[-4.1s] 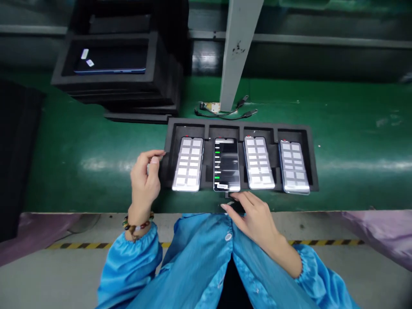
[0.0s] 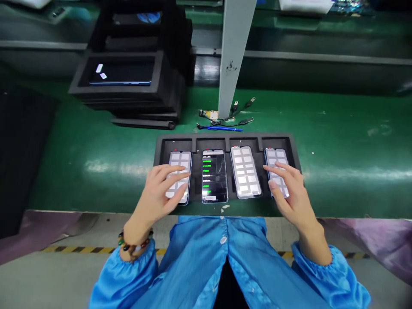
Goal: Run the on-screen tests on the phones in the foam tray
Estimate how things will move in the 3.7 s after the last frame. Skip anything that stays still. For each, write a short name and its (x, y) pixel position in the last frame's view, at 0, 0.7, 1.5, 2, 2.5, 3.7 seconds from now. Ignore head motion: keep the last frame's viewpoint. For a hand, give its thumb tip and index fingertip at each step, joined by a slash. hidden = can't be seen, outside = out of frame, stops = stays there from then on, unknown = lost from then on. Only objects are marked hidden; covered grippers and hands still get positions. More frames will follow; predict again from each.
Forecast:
left hand: (183, 184)/(189, 176) (203, 190)/(210, 181) (197, 186)/(209, 179) (154, 170)/(155, 177) (151, 167)/(151, 178) (234, 174)/(235, 165)
right hand: (272, 184)/(267, 168) (307, 174)/(298, 163) (308, 174)/(301, 164) (306, 167)/(294, 175) (305, 167)/(301, 183) (277, 173)/(268, 161)

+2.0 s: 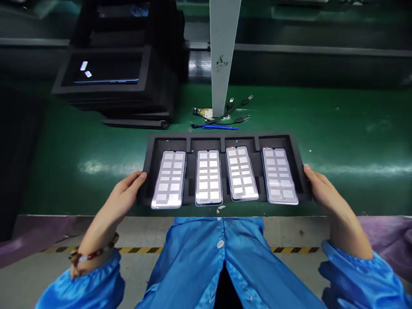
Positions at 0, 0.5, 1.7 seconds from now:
left hand: (147, 172)/(149, 179) (144, 170)/(144, 181) (229, 175)/(231, 165)
right hand: (304, 166)/(291, 174) (302, 166)/(299, 182) (274, 172)/(264, 161)

